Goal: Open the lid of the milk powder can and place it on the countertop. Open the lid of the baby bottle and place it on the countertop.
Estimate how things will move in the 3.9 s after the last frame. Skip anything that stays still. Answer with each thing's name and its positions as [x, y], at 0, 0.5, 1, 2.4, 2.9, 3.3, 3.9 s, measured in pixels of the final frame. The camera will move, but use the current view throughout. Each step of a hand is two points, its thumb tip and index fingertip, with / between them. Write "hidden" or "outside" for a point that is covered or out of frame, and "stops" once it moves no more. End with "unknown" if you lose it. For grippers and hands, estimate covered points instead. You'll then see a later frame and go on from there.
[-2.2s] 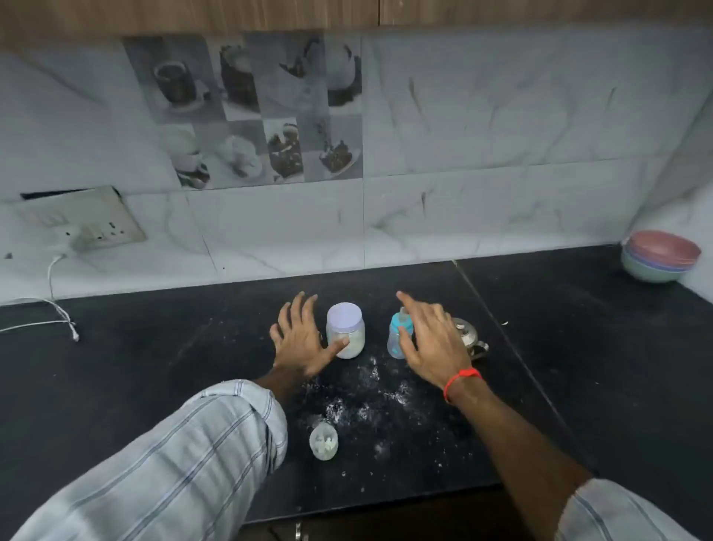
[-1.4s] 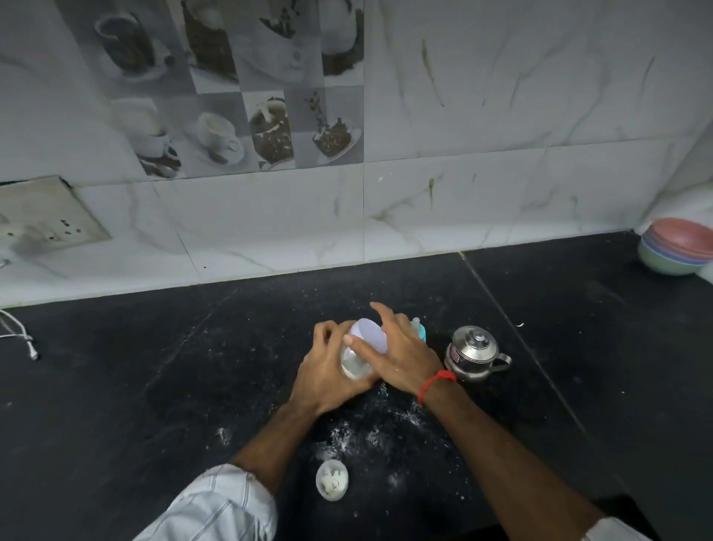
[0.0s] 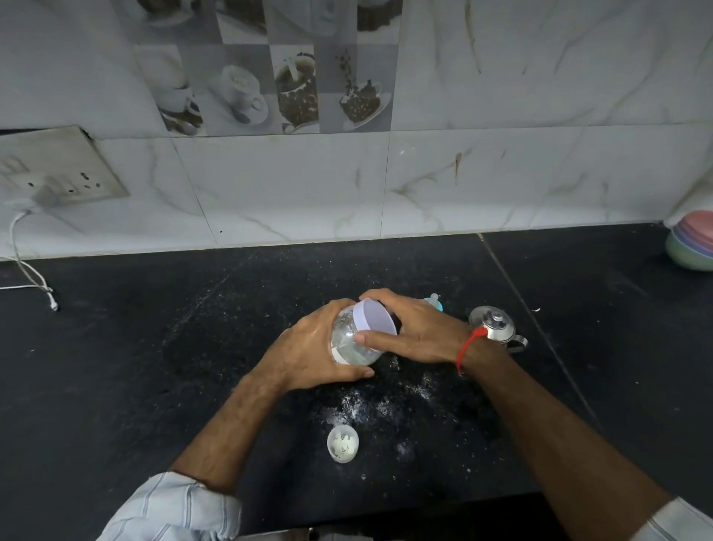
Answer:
clear milk powder jar: [352, 340] [354, 351] [317, 350] [306, 358] stops
round lavender lid: [375, 319] [380, 337] [402, 376] [401, 409] stops
translucent baby bottle: [425, 331] [425, 331] [425, 331] [394, 348] [377, 352] [366, 348] [252, 359]
teal nipple cap: [433, 302] [433, 302] [433, 302] [416, 321] [395, 330] [404, 329] [397, 397]
left hand: [372, 374]/[357, 302] [375, 390]/[362, 313] [341, 369]/[307, 322] [417, 360]/[402, 331] [394, 369]/[383, 339] [387, 367]/[369, 338] [286, 358]/[260, 349]
right hand: [357, 338]/[356, 295] [364, 368]/[361, 308] [389, 395]/[413, 369] [387, 320]/[413, 319] [388, 345]/[383, 316] [399, 337]/[394, 314] [395, 411]/[397, 389]

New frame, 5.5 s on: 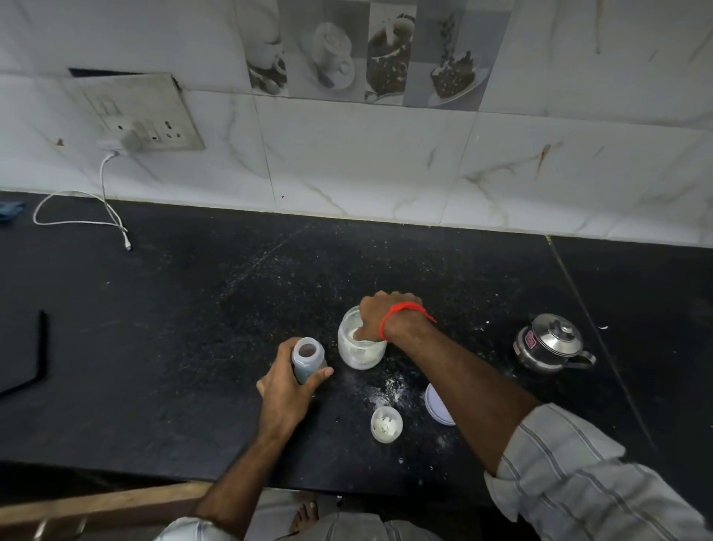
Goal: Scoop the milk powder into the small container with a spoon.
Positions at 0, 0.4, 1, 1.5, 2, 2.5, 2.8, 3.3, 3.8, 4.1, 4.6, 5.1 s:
clear milk powder jar: [361, 340] [361, 340] [386, 338] [401, 330] [404, 318] [406, 308] [404, 306] [391, 337] [405, 335] [424, 331] [430, 334] [406, 344]
small pale blue scoop: hidden hidden hidden hidden hidden [410, 296] [414, 288] [426, 304] [406, 331] [411, 330] [421, 328] [418, 326]
left hand: [334, 372]/[306, 342] [361, 377]/[312, 303] [402, 367]/[384, 310] [421, 349]/[412, 292] [423, 346]/[414, 284] [419, 331]/[404, 272] [418, 328]/[403, 275] [408, 352]/[376, 312] [423, 353]/[400, 306] [442, 355]/[423, 294] [439, 356]/[419, 296] [420, 353]/[394, 314]
right hand: [358, 334]/[371, 316] [364, 335]/[373, 312] [387, 349]/[391, 330] [401, 313]/[401, 303] [410, 325]/[413, 328] [423, 288]/[422, 298] [437, 279]/[440, 291] [449, 304]/[447, 314] [409, 323]/[410, 320] [425, 316]/[428, 324] [424, 325]/[427, 335] [439, 326]/[439, 337]

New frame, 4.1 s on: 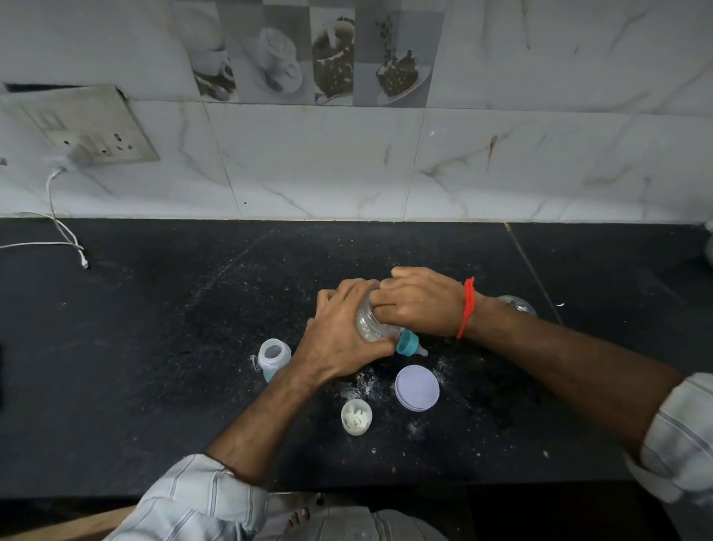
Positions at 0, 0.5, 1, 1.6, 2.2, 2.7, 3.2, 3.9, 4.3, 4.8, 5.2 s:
clear milk powder jar: [373, 318] [381, 319] [363, 332] [351, 343] stops
small pale blue scoop: [371, 321] [379, 318] [378, 317] [368, 324] [373, 326] [371, 321] [372, 316] [374, 331] [367, 324] [354, 339] hidden
small clear plastic cup: [356, 417] [356, 417] [356, 417] [356, 417] [348, 388] [353, 328] [358, 324] [361, 331] [331, 360] [317, 379] [330, 367]
left hand: [398, 341]/[380, 285] [397, 343]/[375, 288] [382, 343]/[356, 308] [362, 410]/[320, 353] [364, 401]/[348, 380] [371, 336]/[351, 314] [377, 333]/[354, 306] [378, 346]/[358, 314] [348, 377]/[329, 346] [336, 394]/[315, 366] [346, 382]/[327, 354]
right hand: [382, 306]/[386, 313] [381, 314]/[385, 324] [399, 315]/[399, 326] [389, 323]/[388, 333] [399, 326]/[395, 337] [398, 317]/[393, 321] [404, 325]/[398, 318] [403, 338]/[397, 334] [386, 322]/[389, 314] [351, 325]/[357, 314] [339, 374]/[335, 339]

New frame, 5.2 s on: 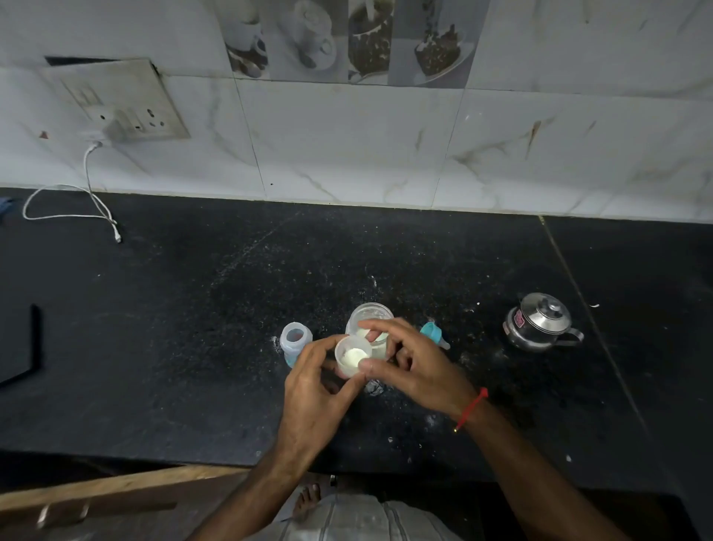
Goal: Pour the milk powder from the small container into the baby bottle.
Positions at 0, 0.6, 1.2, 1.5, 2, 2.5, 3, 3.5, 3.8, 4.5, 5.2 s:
translucent baby bottle: [295, 342] [295, 342] [380, 352] [414, 357] [429, 355] [434, 358] [435, 355] stops
small clear plastic cup: [353, 355] [408, 329] [435, 315] [450, 317] [463, 314] [466, 316] [470, 313] [470, 311] [468, 314] [472, 307] [468, 312]
left hand: [368, 371]/[350, 342] [327, 364]/[269, 322] [401, 372]/[380, 334] [435, 376]/[415, 330] [450, 375]/[434, 329] [458, 376]/[443, 329] [459, 374]/[443, 327] [462, 368]/[446, 323] [463, 370]/[450, 326] [464, 370]/[450, 322] [462, 369]/[447, 321]
right hand: [362, 363]/[359, 327] [401, 337]/[408, 310] [427, 339]/[437, 292] [459, 331]/[442, 290] [471, 328]/[446, 298] [470, 321]/[446, 301] [474, 318]/[451, 302] [474, 316]/[450, 299] [469, 320]/[445, 302] [483, 306]/[453, 296] [483, 324]/[446, 303]

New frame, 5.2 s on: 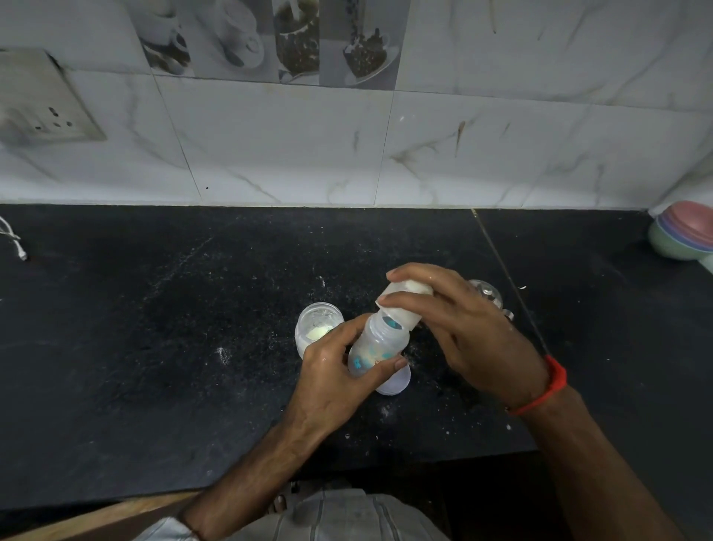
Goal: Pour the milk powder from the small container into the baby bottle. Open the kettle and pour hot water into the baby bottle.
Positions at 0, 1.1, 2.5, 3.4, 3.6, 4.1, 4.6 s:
translucent baby bottle: [378, 344] [379, 342] [310, 326] [297, 334] [344, 327] [426, 334] [440, 319]
small clear plastic cup: [405, 302] [405, 299] [374, 360] [341, 385] stops
small steel kettle: [487, 296] [487, 296] [487, 296] [487, 296] [487, 296] [487, 296] [515, 304]
left hand: [405, 356]/[388, 312] [405, 357]/[387, 308] [332, 340]/[306, 306] [319, 352]/[293, 316] [363, 349]/[340, 308] [446, 355]/[424, 314] [456, 336]/[443, 300]
right hand: [420, 312]/[386, 295] [435, 312]/[389, 291] [361, 380]/[374, 348] [330, 410]/[346, 358] [418, 348]/[426, 329] [504, 310]/[498, 319] [514, 309]/[512, 312]

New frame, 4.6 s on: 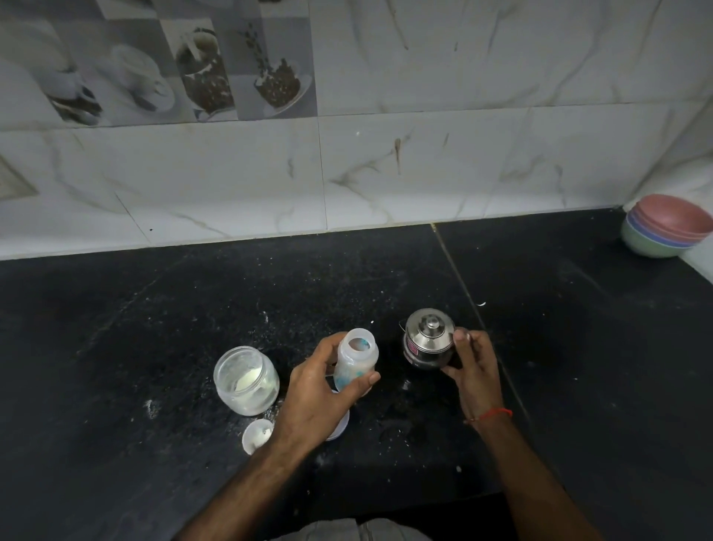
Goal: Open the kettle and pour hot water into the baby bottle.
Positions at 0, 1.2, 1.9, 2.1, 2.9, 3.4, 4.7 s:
translucent baby bottle: [355, 359] [359, 399] [361, 403] [363, 404] [362, 405] stops
small steel kettle: [429, 338] [406, 386] [401, 385] stops
left hand: [375, 376]/[357, 338] [379, 421]/[364, 373] [380, 427]/[365, 378] [382, 429]/[367, 379] [380, 430]/[368, 381] [379, 431]/[368, 382] [376, 434]/[363, 385]
right hand: [455, 335]/[452, 339] [436, 356]/[439, 355] [424, 359]/[432, 362] stops

